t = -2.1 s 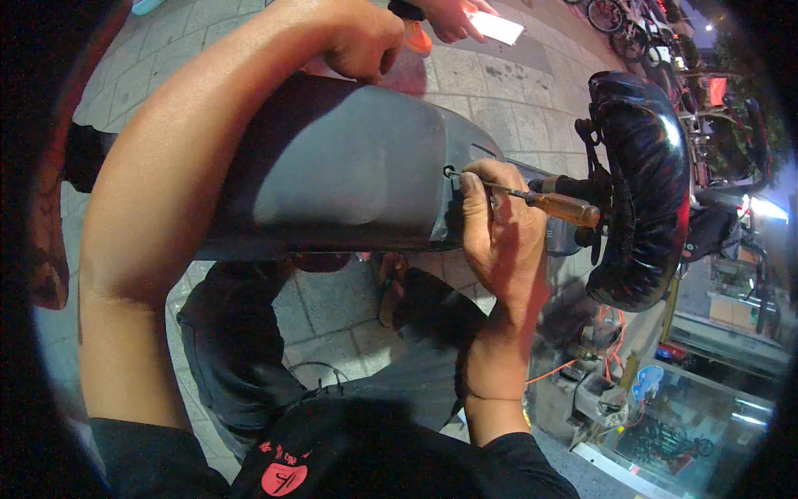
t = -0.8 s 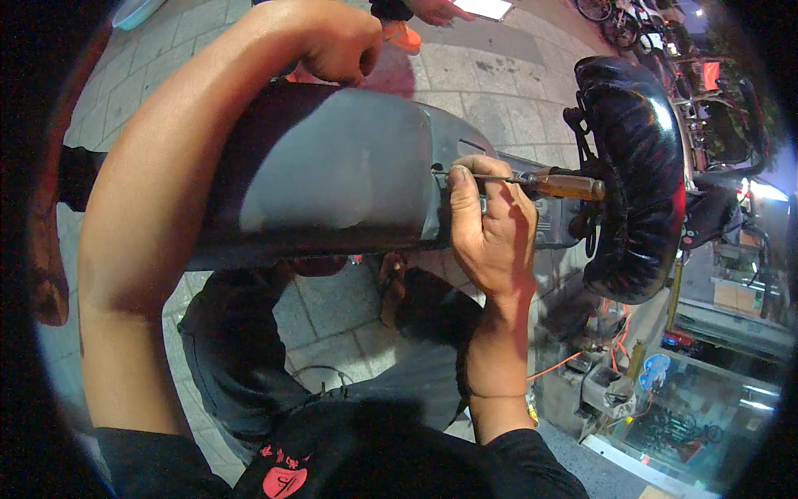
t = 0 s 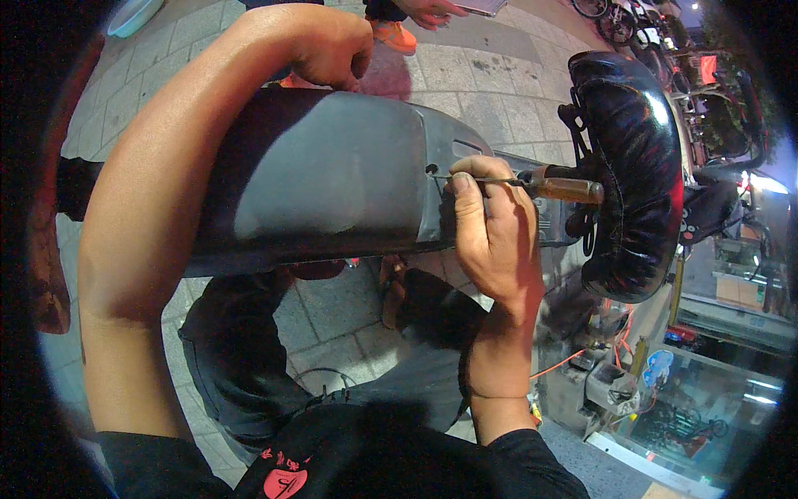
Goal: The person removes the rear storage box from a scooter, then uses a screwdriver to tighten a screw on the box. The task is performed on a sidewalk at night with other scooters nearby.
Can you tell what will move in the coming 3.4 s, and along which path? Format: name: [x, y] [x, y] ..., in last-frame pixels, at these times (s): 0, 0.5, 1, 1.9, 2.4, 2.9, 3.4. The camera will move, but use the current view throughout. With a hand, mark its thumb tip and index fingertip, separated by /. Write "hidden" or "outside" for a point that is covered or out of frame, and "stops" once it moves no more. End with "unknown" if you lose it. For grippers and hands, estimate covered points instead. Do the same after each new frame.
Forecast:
amber-handled screwdriver: [524, 183] [519, 178] [523, 178] [523, 182] [520, 172] [524, 161] [518, 141]
right hand: [462, 177]/[459, 168] [460, 175]/[455, 166] [460, 175]/[456, 165] [463, 174]/[459, 165] [458, 171]/[452, 161] [463, 170]/[458, 162] [458, 162]/[453, 153]

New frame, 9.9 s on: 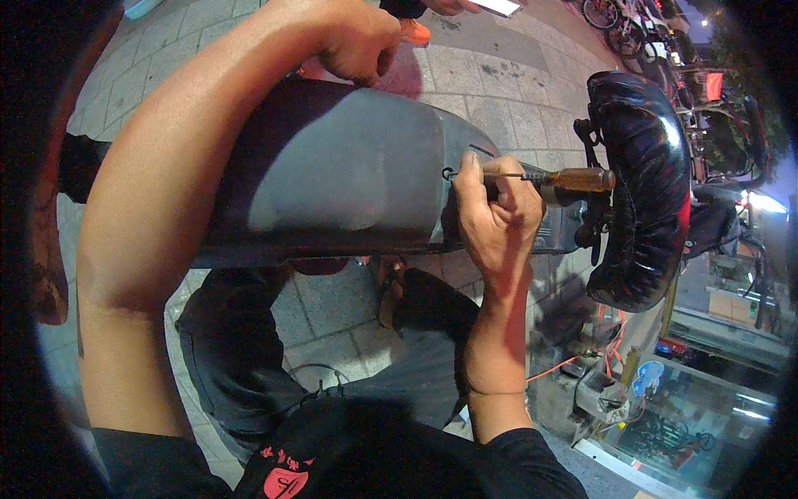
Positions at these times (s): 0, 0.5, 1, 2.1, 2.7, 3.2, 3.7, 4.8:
amber-handled screwdriver: [536, 177] [539, 180] [540, 170] [543, 169] [539, 149] [545, 145] [576, 134] [532, 140]
small pink lighter: hidden hidden hidden hidden [462, 60] [503, 103] [523, 116] [470, 130]
left hand: [348, 78]/[340, 80] [348, 79]/[340, 82] [352, 81]/[345, 84] [347, 79]/[341, 84] [455, 96]/[460, 85] [512, 147]/[525, 141] [541, 170]/[539, 150] [468, 166]/[481, 146]
right hand: [465, 163]/[474, 177] [463, 167]/[473, 173] [465, 161]/[475, 172] [468, 161]/[478, 173] [460, 152]/[468, 158] [463, 166]/[470, 170] [575, 153]/[588, 115] [530, 144]/[545, 101]

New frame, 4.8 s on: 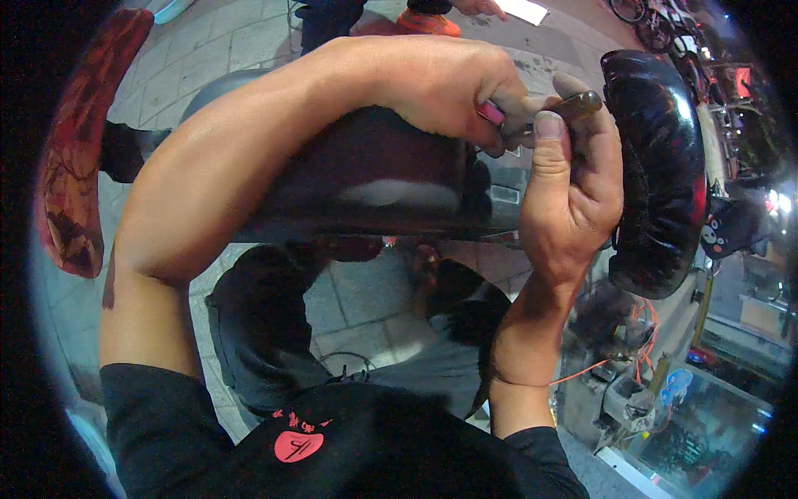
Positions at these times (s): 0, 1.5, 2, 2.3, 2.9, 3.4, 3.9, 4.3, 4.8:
amber-handled screwdriver: [549, 120] [556, 165] [557, 171] [555, 165] [557, 134] [536, 101] [541, 103] stops
small pink lighter: [491, 114] [457, 67] [446, 64] [450, 64] [463, 73] [445, 64] [449, 65] stops
left hand: [491, 148]/[503, 129] [447, 82]/[459, 81] [443, 83]/[451, 80] [454, 89]/[470, 86] [463, 101]/[477, 99] [457, 92]/[467, 89] [458, 94]/[463, 91] [456, 94]/[465, 91] [441, 87]/[453, 90]
right hand: [544, 121]/[557, 80] [539, 159]/[540, 149] [536, 166]/[540, 152] [534, 160]/[533, 149] [531, 130]/[521, 130] [498, 121]/[492, 140] [500, 123]/[493, 143] [497, 119]/[495, 137] [504, 123]/[504, 139]

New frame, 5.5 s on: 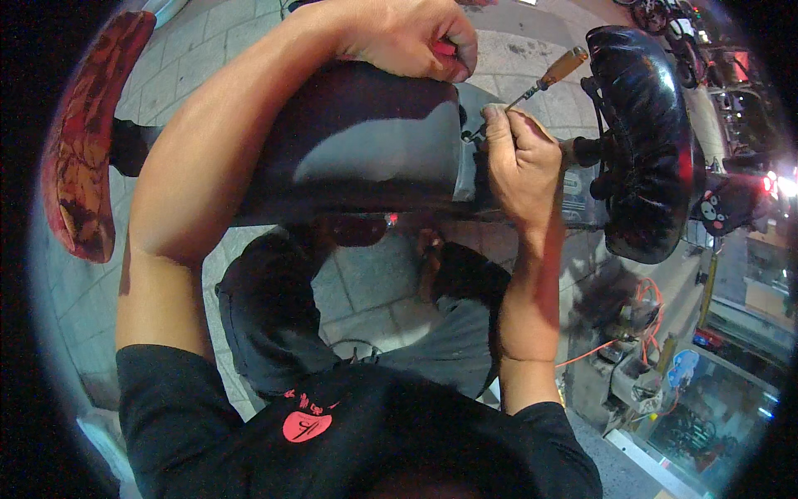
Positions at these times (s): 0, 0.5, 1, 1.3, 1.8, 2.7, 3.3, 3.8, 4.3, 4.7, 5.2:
amber-handled screwdriver: [529, 92] [530, 89] [519, 76] [529, 75] [519, 81] [533, 83] [525, 89] [523, 93] [524, 93] [535, 102] [537, 115]
small pink lighter: [445, 50] [442, 50] [442, 52] [443, 53] [442, 53] [453, 73] [445, 59] [457, 54] hidden hidden hidden
left hand: [435, 72]/[442, 74] [435, 75]/[439, 76] [440, 80]/[443, 82] [439, 78]/[438, 80] [434, 78]/[437, 80] [446, 93]/[458, 87] [452, 79]/[457, 78] [460, 74]/[473, 79] [464, 60]/[458, 67] [447, 60]/[451, 69] [451, 74]/[457, 74]
right hand: [490, 113]/[490, 122] [489, 107]/[489, 121] [487, 97]/[492, 122] [494, 93]/[494, 120] [487, 103]/[490, 122] [490, 98]/[477, 110] [493, 94]/[474, 105] [497, 100]/[486, 110] [489, 111]/[486, 124] [492, 110]/[480, 120] [496, 121]/[486, 130]

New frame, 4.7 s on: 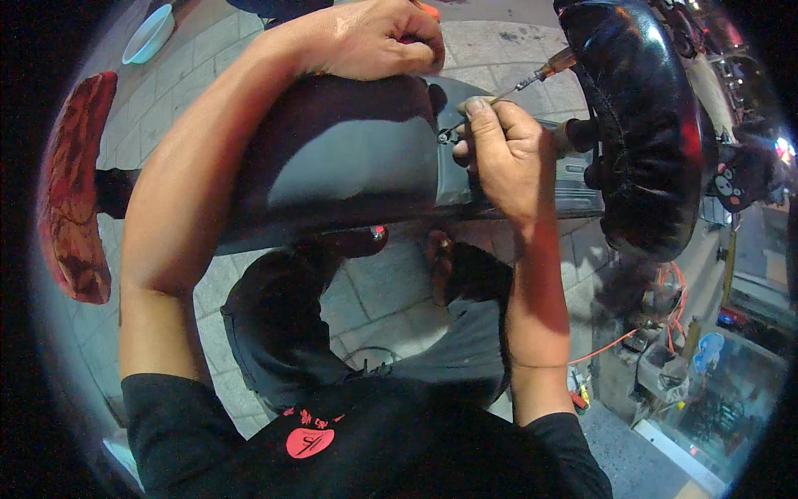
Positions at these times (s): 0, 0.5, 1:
amber-handled screwdriver: [517, 87] [521, 102] [535, 116]
left hand: [412, 57]/[421, 66] [420, 72]/[429, 70] [436, 110]/[453, 99]
right hand: [470, 103]/[461, 115] [475, 115]/[468, 125] [484, 121]/[478, 127]

